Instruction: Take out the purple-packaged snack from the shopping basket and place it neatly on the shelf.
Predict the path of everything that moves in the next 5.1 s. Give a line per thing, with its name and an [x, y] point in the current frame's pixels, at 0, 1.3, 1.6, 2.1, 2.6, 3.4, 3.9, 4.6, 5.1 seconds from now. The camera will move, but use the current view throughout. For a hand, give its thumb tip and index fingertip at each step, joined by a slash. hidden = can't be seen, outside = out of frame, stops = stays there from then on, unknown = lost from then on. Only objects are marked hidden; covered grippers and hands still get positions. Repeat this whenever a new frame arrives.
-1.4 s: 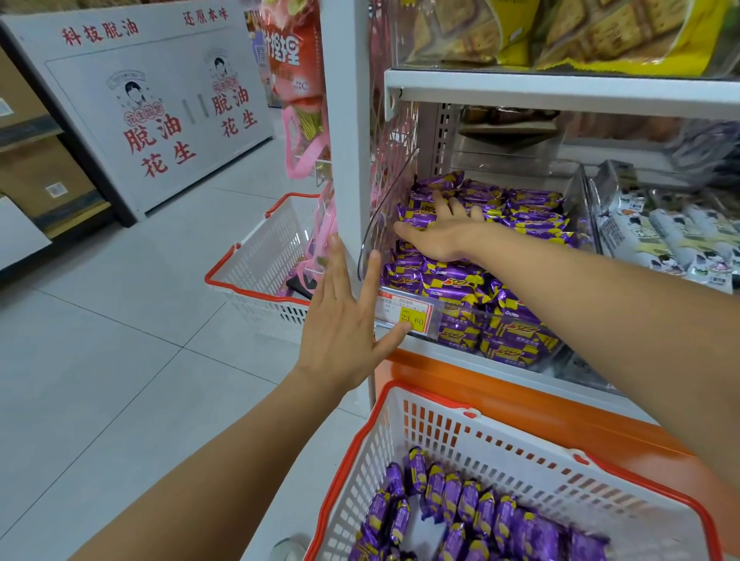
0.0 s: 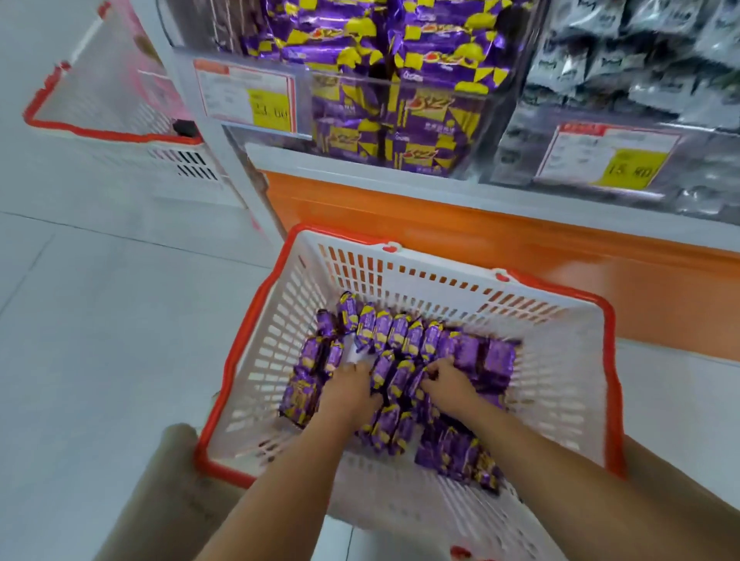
bunch of purple snack packets: [399, 377] [365, 338] [340, 329] outside outside outside outside outside outside
left hand: [381, 393]/[362, 362] [371, 328]/[364, 305] [319, 304]/[328, 312] outside [216, 49]/outside [228, 71]/outside [232, 67]/outside [229, 67]/outside [323, 313]/[325, 304]
right hand: [422, 384]/[428, 380] [370, 342]/[376, 298] [325, 337]/[330, 251] [165, 5]/outside outside outside [261, 3]/outside outside [395, 250]/[387, 262]

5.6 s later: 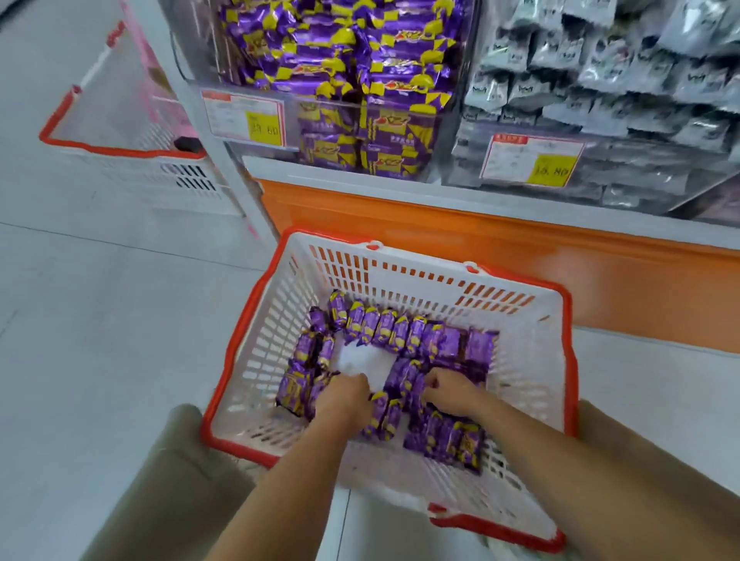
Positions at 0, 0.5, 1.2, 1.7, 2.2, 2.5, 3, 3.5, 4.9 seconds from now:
bunch of purple snack packets: [380, 415] [384, 406] [385, 406] [368, 345] [336, 295] [293, 208] outside [235, 38] [241, 52]
left hand: [366, 397]/[360, 389] [408, 414]/[374, 388] [389, 401]/[372, 399] [367, 362]/[360, 355] [330, 344]/[324, 279] [282, 254]/[270, 186] [241, 145]/[164, 32] [245, 161]/[186, 52] [323, 317]/[324, 301]
right hand: [426, 394]/[428, 396] [428, 392]/[410, 357] [419, 384]/[419, 351] [380, 371]/[379, 335] [320, 341]/[333, 268] [278, 250]/[286, 176] outside [239, 64]/outside [375, 254]/[366, 264]

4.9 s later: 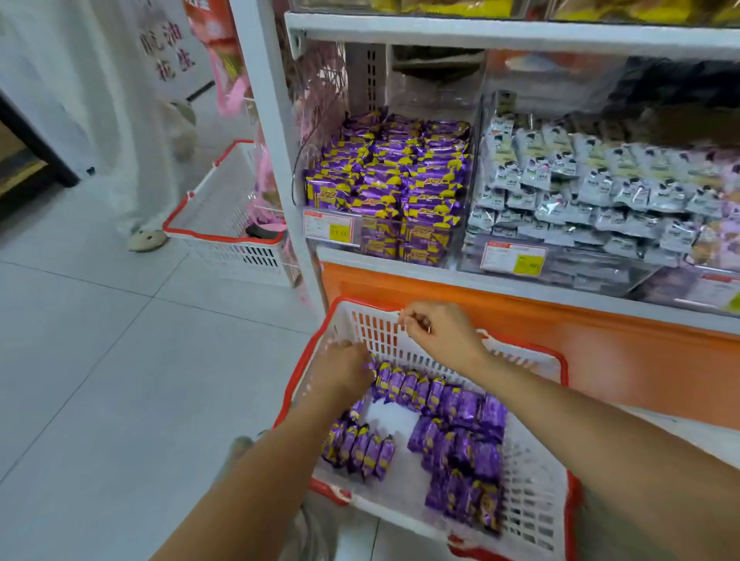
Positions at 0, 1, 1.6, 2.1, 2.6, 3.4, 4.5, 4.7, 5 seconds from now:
bunch of purple snack packets: [432, 441] [444, 443] [429, 428] [413, 390] [390, 367] [374, 232] [338, 169] [346, 169] [349, 168]
left hand: [365, 365]/[365, 354] [450, 457]/[419, 413] [435, 426]/[416, 424] [413, 385]/[415, 392] [397, 372]/[398, 370] [357, 257]/[353, 227] [319, 196]/[307, 164] [329, 196]/[312, 167] [345, 196]/[321, 162]
right hand: [408, 317]/[401, 324] [468, 455]/[454, 431] [443, 425]/[449, 413] [413, 389]/[416, 384] [397, 377]/[395, 349] [377, 260]/[371, 198] [319, 184]/[333, 148] [342, 176]/[346, 150] [343, 177]/[347, 148]

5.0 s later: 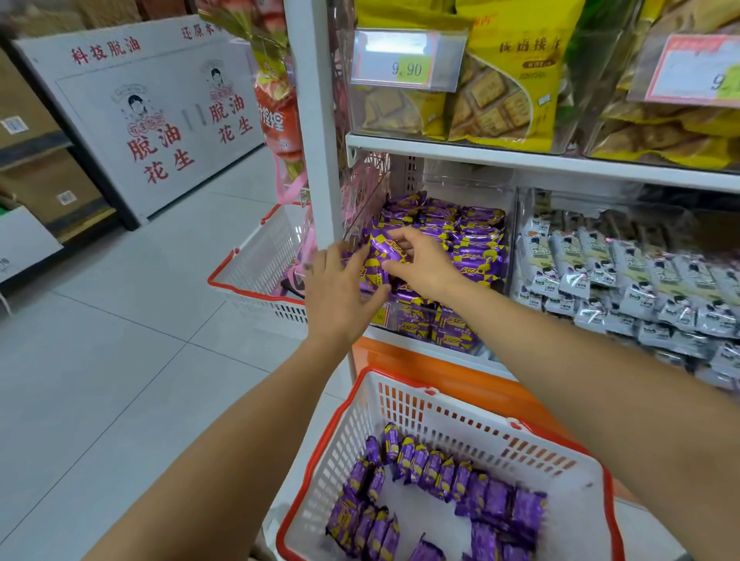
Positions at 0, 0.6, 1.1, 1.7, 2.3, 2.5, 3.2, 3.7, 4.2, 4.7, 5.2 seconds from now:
bunch of purple snack packets: [387, 252] [413, 257] [421, 244] [429, 225] [413, 190] [406, 192] stops
left hand: [382, 282]/[363, 248] [374, 283]/[366, 266] [364, 274]/[361, 263] [390, 254]/[378, 240] [398, 224]/[386, 188] [399, 224]/[389, 190] [398, 225]/[388, 196] stops
right hand: [382, 263]/[387, 235] [418, 255]/[414, 233] [426, 242]/[428, 220] [430, 237]/[443, 207] [417, 201]/[419, 180] [415, 198]/[424, 178] [413, 194]/[418, 176] [406, 203]/[415, 183] [421, 200]/[421, 183] [417, 200]/[420, 182] [413, 199]/[425, 176]

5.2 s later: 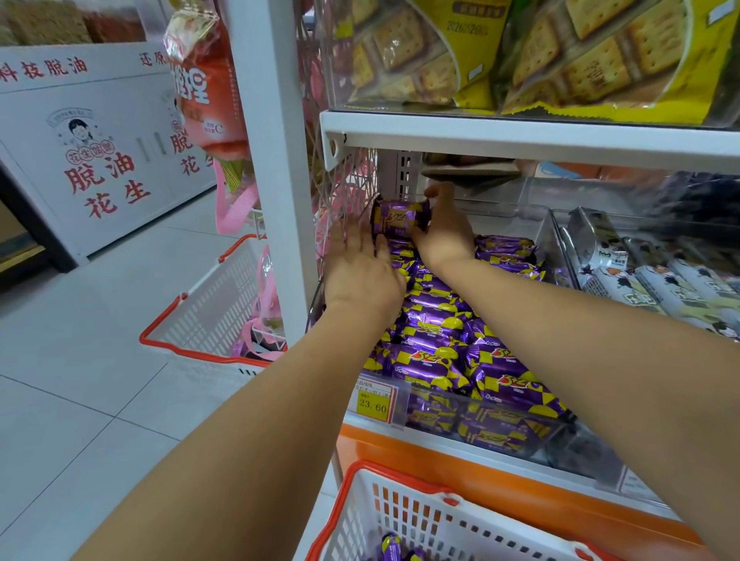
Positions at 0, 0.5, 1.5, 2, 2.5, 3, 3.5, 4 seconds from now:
left hand: [396, 261]/[378, 225] [411, 306]/[396, 291] outside outside/[386, 557] outside outside outside outside
right hand: [411, 226]/[427, 197] [457, 240]/[447, 229] outside outside/[409, 534] outside/[394, 538] outside/[419, 556] outside/[458, 556] outside

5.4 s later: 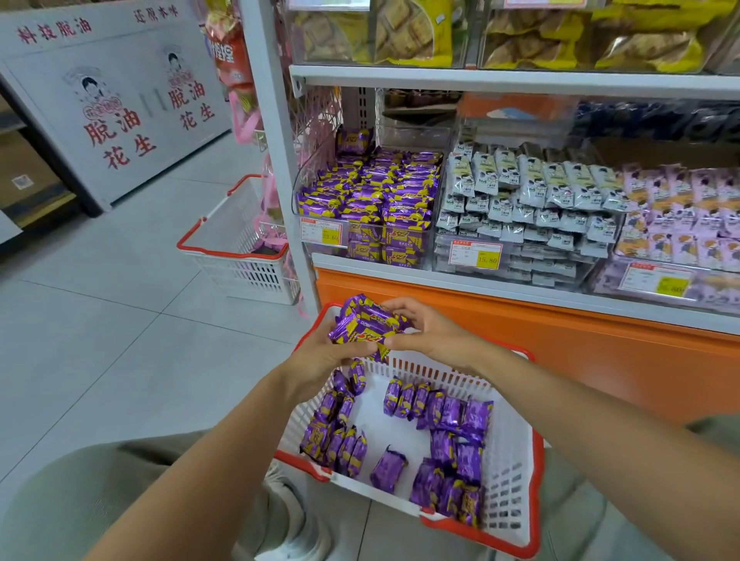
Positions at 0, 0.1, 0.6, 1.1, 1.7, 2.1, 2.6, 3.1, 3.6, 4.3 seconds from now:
bunch of purple snack packets: [368, 325] [367, 314] [350, 245] [362, 147] [349, 148] [350, 150] [344, 151] [344, 151] hidden hidden
left hand: [384, 350]/[356, 318] [378, 341]/[354, 300] [355, 270]/[345, 239] [345, 190]/[329, 159] [348, 181]/[327, 164] [346, 181]/[322, 162] [337, 204]/[333, 204] [357, 378]/[354, 375] [353, 408]/[350, 374] [347, 411]/[348, 382]
right hand: [380, 340]/[378, 309] [377, 329]/[375, 295] [352, 258]/[354, 223] [361, 149]/[377, 133] [342, 161]/[359, 147] [338, 156]/[377, 134] [358, 157]/[357, 141] [418, 354]/[410, 351] [391, 397]/[404, 383] [377, 398]/[384, 375]

